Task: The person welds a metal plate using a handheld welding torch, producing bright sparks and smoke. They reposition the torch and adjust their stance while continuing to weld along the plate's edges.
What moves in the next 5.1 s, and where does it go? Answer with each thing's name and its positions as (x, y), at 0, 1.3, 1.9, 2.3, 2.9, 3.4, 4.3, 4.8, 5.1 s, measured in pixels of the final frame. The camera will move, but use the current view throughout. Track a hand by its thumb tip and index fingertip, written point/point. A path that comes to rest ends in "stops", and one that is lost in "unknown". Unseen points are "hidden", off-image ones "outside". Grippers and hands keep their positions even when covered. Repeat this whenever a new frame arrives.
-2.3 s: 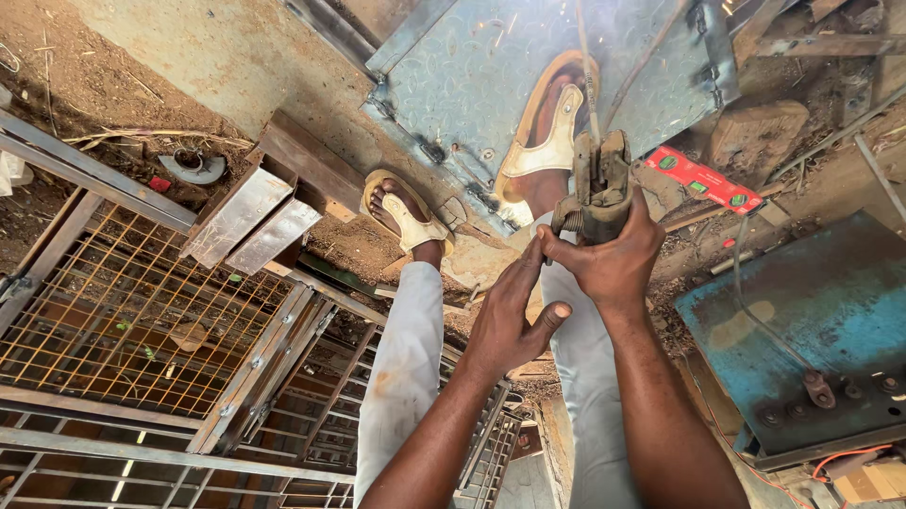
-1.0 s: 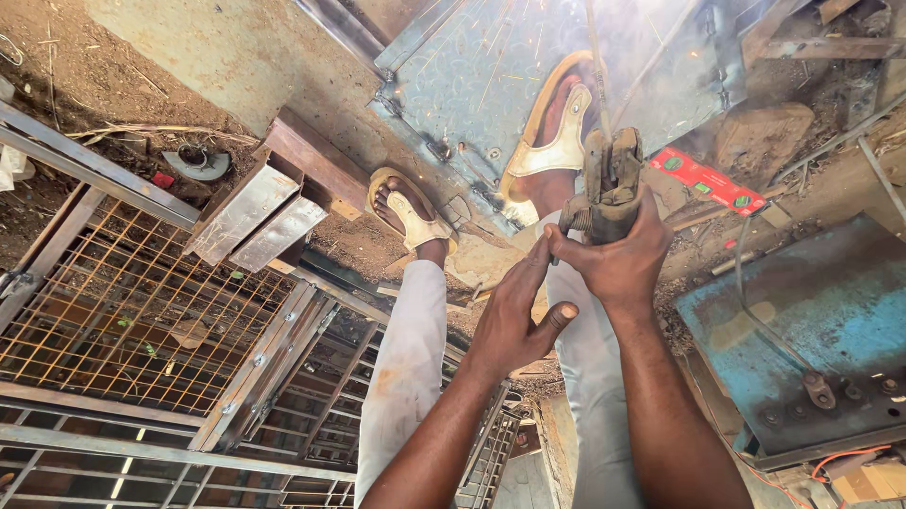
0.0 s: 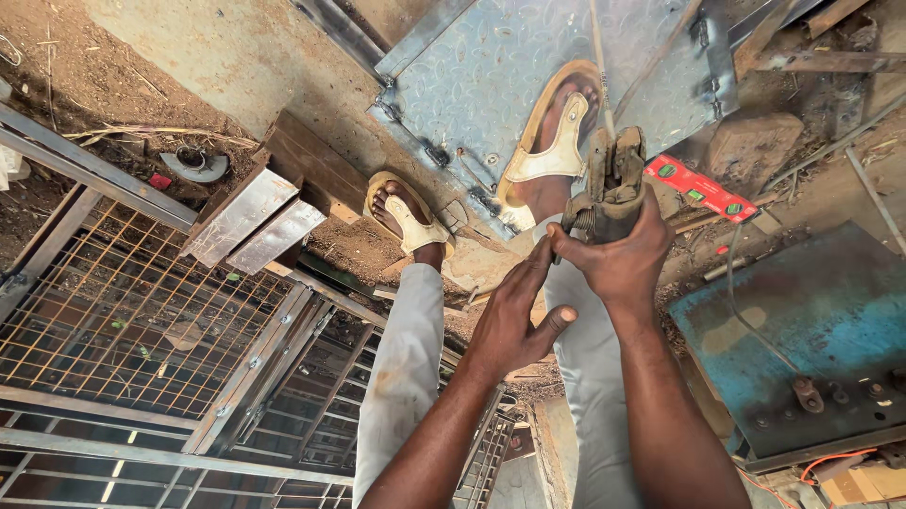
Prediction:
welding electrode holder with rod: (613, 184) (639, 164) (644, 159) (655, 150) (660, 148) (664, 143) (584, 206) stops
left hand: (581, 311)/(545, 233) (600, 305)/(564, 223) (605, 305)/(569, 222) (614, 299)/(577, 213) (623, 297)/(583, 214) (629, 296)/(590, 210) (567, 300)/(536, 245) stops
right hand: (554, 227)/(603, 188) (572, 209)/(631, 163) (578, 205)/(631, 170) (587, 198)/(643, 157) (591, 197)/(646, 162) (596, 196)/(652, 152) (534, 248)/(583, 207) stops

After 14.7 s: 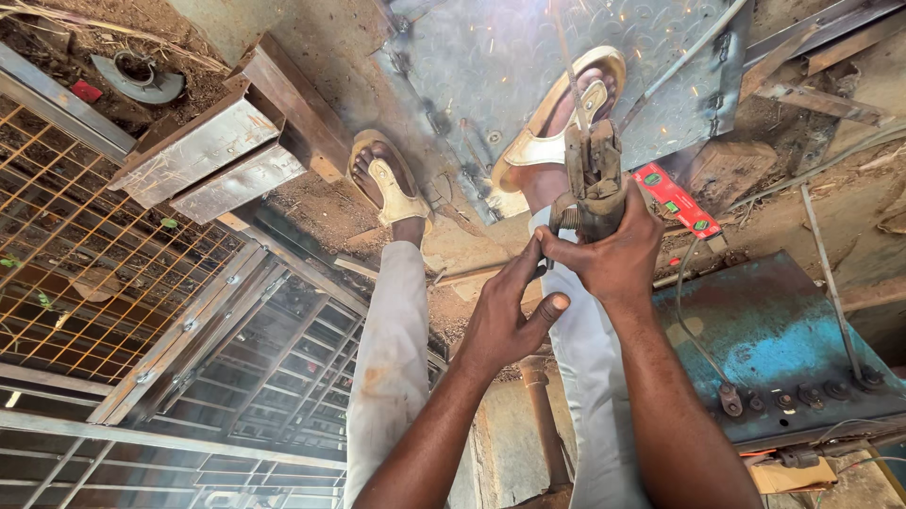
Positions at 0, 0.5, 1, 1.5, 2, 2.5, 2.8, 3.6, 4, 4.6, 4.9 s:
welding electrode holder with rod: (595, 180) (596, 177) (593, 175) (568, 195) (560, 193) (564, 192) (565, 192) (562, 190) stops
left hand: (570, 300)/(534, 231) (571, 299)/(534, 231) (569, 298)/(533, 229) (552, 289)/(525, 243) (549, 284)/(520, 245) (551, 286)/(526, 240) (551, 286)/(522, 238) stops
right hand: (542, 229)/(591, 196) (542, 229)/(590, 188) (540, 229)/(586, 188) (525, 243)/(571, 200) (521, 239)/(563, 200) (523, 240)/(570, 203) (523, 240)/(569, 202) (519, 240)/(564, 196) stops

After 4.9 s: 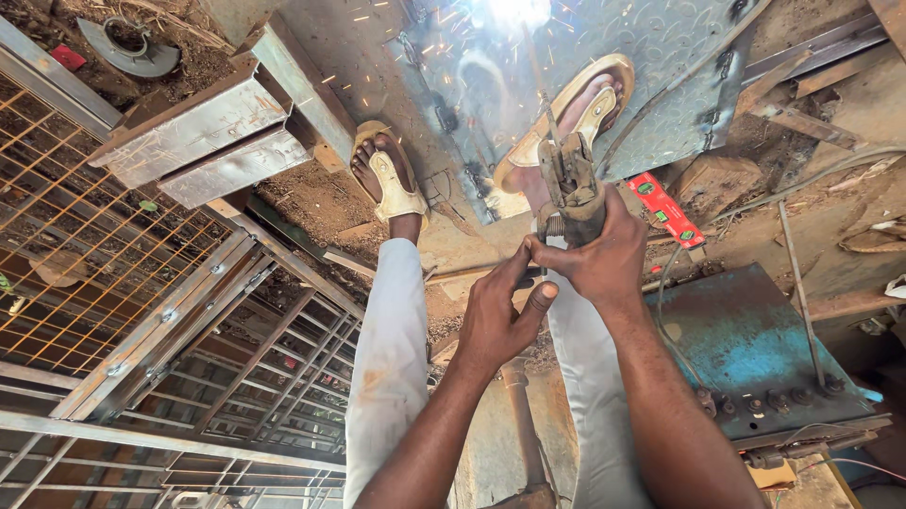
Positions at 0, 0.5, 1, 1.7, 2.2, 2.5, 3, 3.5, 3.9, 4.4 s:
right hand: (528, 239)/(576, 197) (527, 240)/(571, 197) (525, 238)/(573, 194) (528, 237)/(574, 189) (523, 237)/(571, 193) (521, 237)/(569, 197) (521, 236)/(571, 198) (518, 235)/(566, 197) (515, 234)/(561, 196) (516, 231)/(561, 187)

